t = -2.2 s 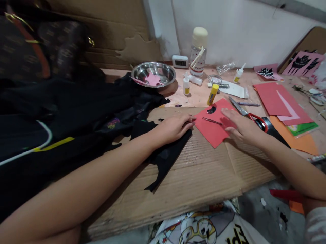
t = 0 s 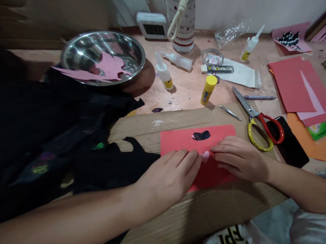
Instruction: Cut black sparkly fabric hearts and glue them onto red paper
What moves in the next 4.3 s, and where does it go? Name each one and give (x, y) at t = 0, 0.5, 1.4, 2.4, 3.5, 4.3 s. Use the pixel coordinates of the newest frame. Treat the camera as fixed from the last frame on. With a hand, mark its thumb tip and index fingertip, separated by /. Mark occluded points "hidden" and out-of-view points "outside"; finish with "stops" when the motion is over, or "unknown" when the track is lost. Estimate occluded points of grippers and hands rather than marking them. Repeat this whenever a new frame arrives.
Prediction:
small black sparkly heart with pink backing: (205, 156) (198, 153) (197, 152) (207, 165) (207, 150) (203, 145)
left hand: (191, 166)/(200, 158) (196, 158)/(194, 148) (185, 164)/(188, 159) (208, 170)/(207, 170) (201, 188)/(209, 173) (204, 184)/(209, 161)
right hand: (218, 164)/(211, 160) (213, 176)/(207, 168) (212, 185)/(207, 172) (212, 162)/(209, 169) (217, 160)/(214, 160) (216, 163)/(215, 163)

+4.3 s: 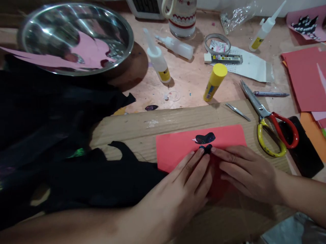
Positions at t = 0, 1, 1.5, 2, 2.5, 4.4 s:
left hand: (207, 193)/(213, 168) (207, 192)/(212, 166) (209, 191)/(213, 166) (210, 189)/(212, 164) (208, 187)/(208, 162) (213, 191)/(207, 159)
right hand: (222, 172)/(220, 171) (222, 170)/(217, 166) stops

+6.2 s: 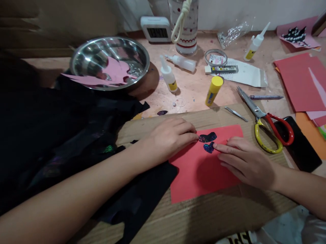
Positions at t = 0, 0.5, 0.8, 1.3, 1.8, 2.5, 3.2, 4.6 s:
left hand: (197, 140)/(196, 139) (200, 138)/(198, 135) (198, 135)/(199, 133) (196, 126)/(194, 116) (190, 113)/(187, 114) (198, 141)/(200, 142) (197, 148)/(203, 147) (201, 147)/(203, 144)

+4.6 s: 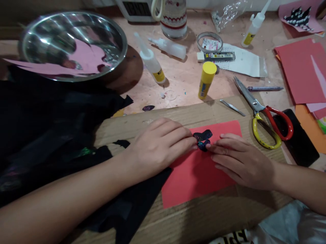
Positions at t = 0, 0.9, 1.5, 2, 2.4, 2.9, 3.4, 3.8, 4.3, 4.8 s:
left hand: (194, 146)/(196, 142) (188, 152)/(195, 148) (197, 151)/(196, 145) (197, 150)/(195, 145) (199, 149)/(199, 143) (198, 145)/(196, 150) (198, 153)/(195, 154) (189, 175)/(197, 168) (189, 174)/(197, 166) (184, 170)/(195, 163)
right hand: (216, 165)/(211, 160) (218, 165)/(212, 162) (215, 157)/(205, 150) (203, 146)/(202, 147) (206, 138)/(205, 144) (204, 137)/(200, 144) (204, 148)/(203, 149) (207, 149)/(207, 152) (210, 153)/(207, 151) (212, 167)/(209, 162)

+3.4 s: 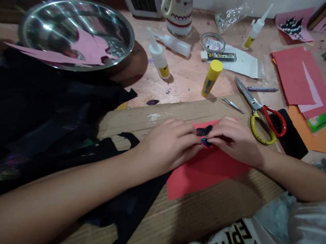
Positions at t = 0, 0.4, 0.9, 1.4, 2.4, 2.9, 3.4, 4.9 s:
left hand: (202, 146)/(197, 148) (193, 166)/(199, 161) (193, 165)/(199, 159) (188, 162)/(198, 156) (188, 162)/(199, 153) (188, 158)/(198, 152) (188, 160)/(199, 154) (190, 158)/(200, 152)
right hand: (208, 141)/(206, 143) (210, 142)/(209, 147) (213, 146)/(210, 145) (214, 160)/(211, 155) (213, 160)/(208, 152) (213, 167)/(212, 162) (212, 158)/(210, 154) (214, 166)/(210, 160)

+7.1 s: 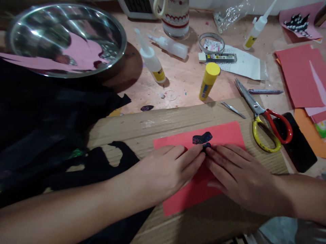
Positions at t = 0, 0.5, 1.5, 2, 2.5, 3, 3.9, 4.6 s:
left hand: (191, 167)/(203, 154) (189, 166)/(203, 154) (194, 162)/(199, 146) stops
right hand: (208, 179)/(206, 161) (209, 180)/(205, 162) (210, 176)/(206, 161) (210, 174)/(207, 159) (209, 172)/(206, 160) (210, 171)/(207, 159) (206, 185)/(204, 163) (207, 184)/(203, 161)

